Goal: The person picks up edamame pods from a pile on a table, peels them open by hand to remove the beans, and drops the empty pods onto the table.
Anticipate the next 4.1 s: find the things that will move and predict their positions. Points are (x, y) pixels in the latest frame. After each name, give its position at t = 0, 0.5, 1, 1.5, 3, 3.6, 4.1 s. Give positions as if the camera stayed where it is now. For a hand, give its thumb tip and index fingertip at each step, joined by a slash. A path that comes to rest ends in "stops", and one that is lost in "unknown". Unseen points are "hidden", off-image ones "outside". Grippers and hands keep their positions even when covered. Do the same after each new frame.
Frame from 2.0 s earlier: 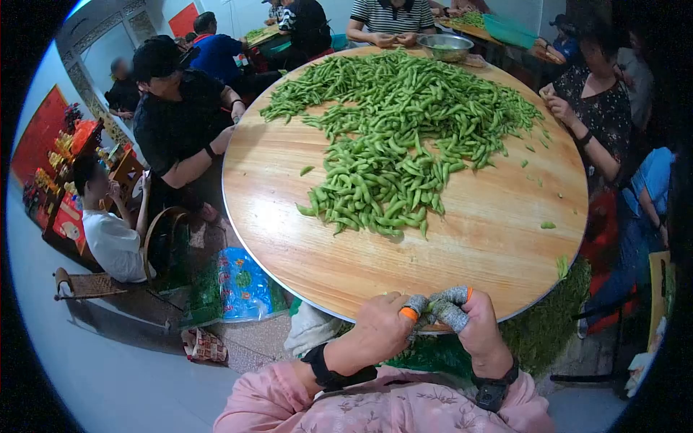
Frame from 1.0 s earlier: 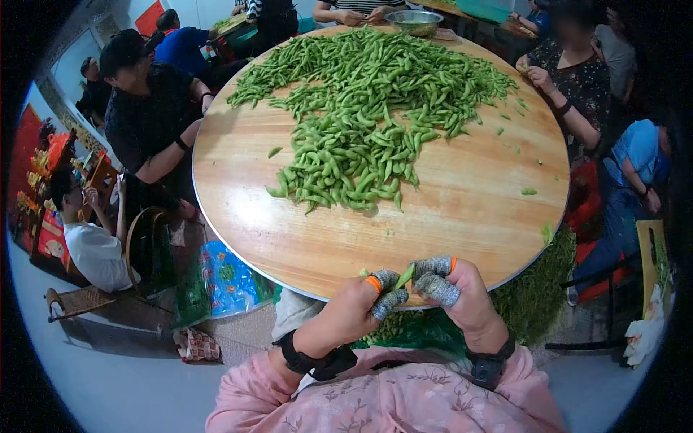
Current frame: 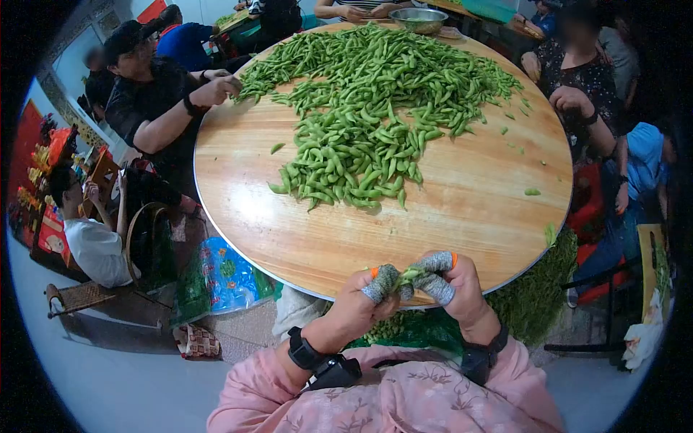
left hand: (391, 277)/(398, 290) (394, 294)/(395, 280) (392, 292)/(399, 278) (400, 290)/(401, 282) (403, 293)/(400, 299) (395, 301)/(401, 280) (402, 290)/(401, 279)
right hand: (418, 282)/(413, 275) (414, 280)/(408, 276) (413, 287)/(406, 281) (424, 273)/(416, 268) (417, 295)/(410, 290) (415, 284)/(410, 280) (413, 289)/(408, 283)

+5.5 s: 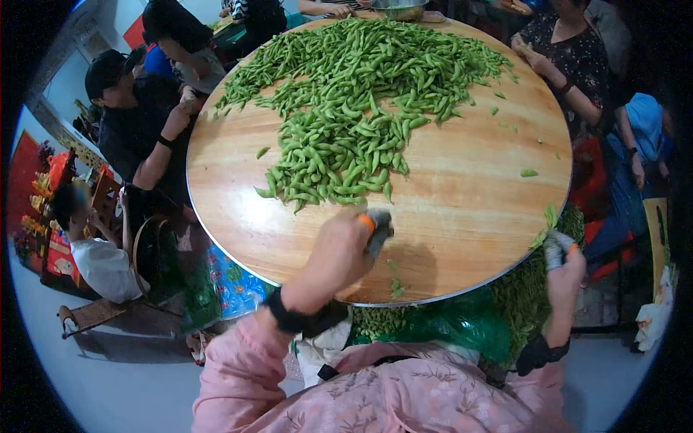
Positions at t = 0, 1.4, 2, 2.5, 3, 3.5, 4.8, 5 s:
green edamame pod: hidden (398, 284) (400, 284) (412, 285) (480, 195) stops
green edamame pod: hidden hidden hidden hidden hidden (403, 265) (386, 285) (383, 282)
left hand: (378, 237)/(384, 224) (389, 294)/(381, 267) (392, 301)/(393, 289) (384, 296)/(389, 290) (377, 193)/(378, 186) (387, 272)/(386, 255) (376, 302)/(378, 287) (382, 299)/(381, 288)
right hand: (552, 245)/(554, 234) (402, 291)/(394, 289) (403, 294)/(399, 287) (427, 285)/(419, 277) (490, 259)/(487, 240) (418, 269)/(407, 256) (404, 279)/(397, 276) (403, 280)/(397, 276)

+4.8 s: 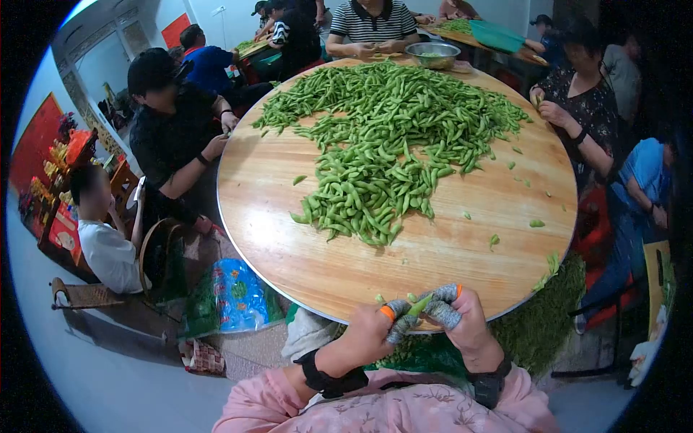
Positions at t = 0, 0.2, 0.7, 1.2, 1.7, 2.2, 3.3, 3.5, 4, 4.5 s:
green edamame pod: (418, 307) (418, 304) (415, 307) (410, 304) (412, 306) (507, 270) (533, 262) stops
left hand: (398, 327)/(403, 313) (405, 323)/(406, 314) (407, 315)/(406, 316) (394, 303)/(399, 313) (404, 316)/(406, 315) (359, 239)/(369, 222) (351, 207)/(346, 203) (349, 216)/(346, 214) (349, 222)/(348, 214) (396, 289)/(396, 276)
right hand: (427, 307)/(422, 304) (427, 308)/(421, 304) (421, 312)/(415, 308) (416, 312)/(411, 308) (418, 313)/(411, 310) (509, 277)/(511, 259) (460, 301)/(458, 285) (451, 303)/(451, 284) (437, 303)/(437, 289) (423, 295)/(417, 285)

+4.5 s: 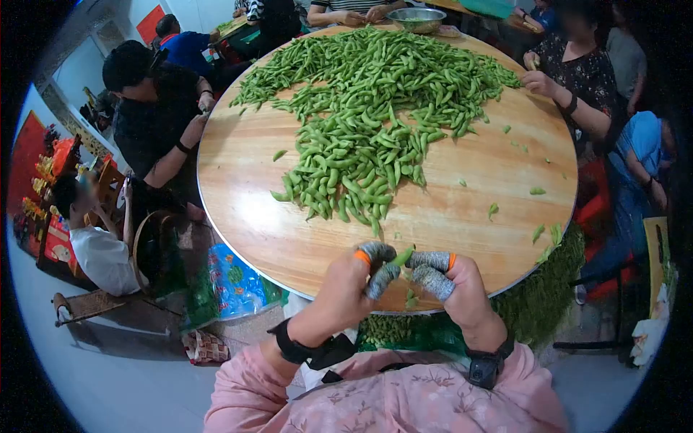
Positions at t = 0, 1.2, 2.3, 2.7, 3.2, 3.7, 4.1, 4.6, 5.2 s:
green edamame pod: (403, 258) (404, 268) (403, 279) (404, 269) (420, 268) (419, 270) stops
green edamame pod: hidden (406, 290) (406, 290) (408, 290) (415, 299) (435, 276) (429, 284) (425, 287) (419, 292)
left hand: (388, 269)/(386, 254) (391, 301)/(388, 296) (404, 294)/(408, 293) (400, 291)/(407, 287) (385, 291)/(398, 280) (417, 284)/(421, 292) (415, 305)/(416, 287) (408, 307)/(413, 291) (412, 302)/(410, 288)
right hand: (418, 275)/(410, 263) (422, 293)/(415, 291) (418, 298)/(413, 295) (421, 298)/(415, 294) (436, 295)/(432, 289) (460, 267)/(455, 260) (444, 288)/(437, 294) (439, 289)/(436, 297) (432, 294)/(428, 292)

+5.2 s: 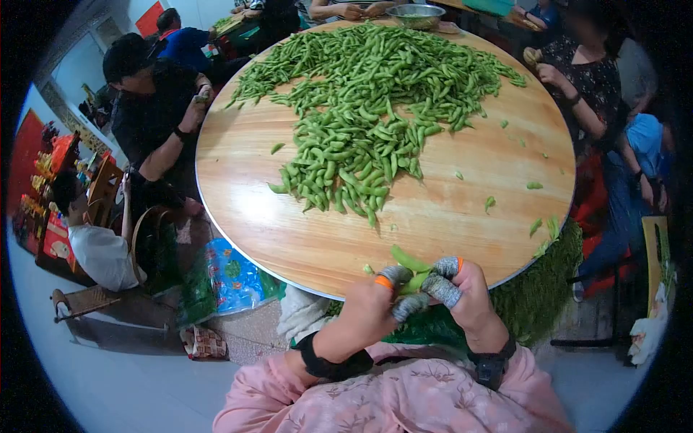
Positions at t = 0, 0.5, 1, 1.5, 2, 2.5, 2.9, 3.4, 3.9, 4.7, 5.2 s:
green edamame pod: (409, 260) (403, 272) (428, 240) (527, 220) stops
green edamame pod: (415, 283) (414, 294) (434, 259) (531, 228) stops
green edamame pod: hidden hidden hidden hidden hidden (413, 266) (407, 271) (405, 277) (408, 277) (409, 279) (409, 269)
left hand: (408, 293)/(406, 279) (402, 299)/(405, 301) (393, 296)/(403, 275) (382, 203)/(376, 193) (365, 186)/(361, 179) (391, 275)/(390, 259) (390, 283)/(387, 269) (393, 287)/(393, 283) (392, 296)/(398, 276) (403, 284)/(405, 280) (392, 282)/(398, 262)
right hand: (428, 285)/(424, 283) (423, 302)/(419, 295) (448, 262)/(444, 254) (540, 248)/(544, 231) (434, 272)/(428, 256) (433, 268)/(419, 262) (424, 273)/(414, 269) (414, 282)/(407, 278) (416, 281)/(410, 275) (419, 285)/(413, 277) (427, 265)/(424, 263)

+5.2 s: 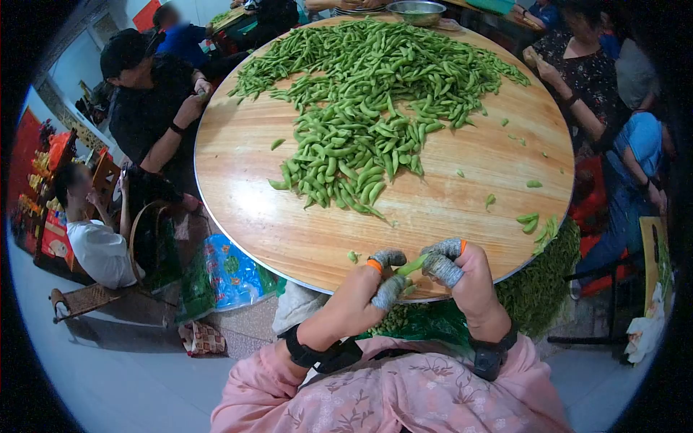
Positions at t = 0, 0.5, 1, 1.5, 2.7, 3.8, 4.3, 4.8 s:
green edamame pod: (412, 266) (414, 263) (410, 258) (395, 268) (546, 242) hidden hidden hidden
left hand: (395, 280)/(401, 260) (391, 295)/(398, 273) (392, 272)/(399, 269) (388, 280)/(391, 278) (361, 220)/(366, 208) (408, 273)/(408, 278) (415, 283)/(409, 282) (413, 288)/(408, 284)
right hand: (429, 262)/(426, 260) (414, 277)/(407, 276) (414, 272)/(409, 267) (407, 277)/(401, 273) (555, 251)/(557, 242) (428, 274)/(420, 269) stops

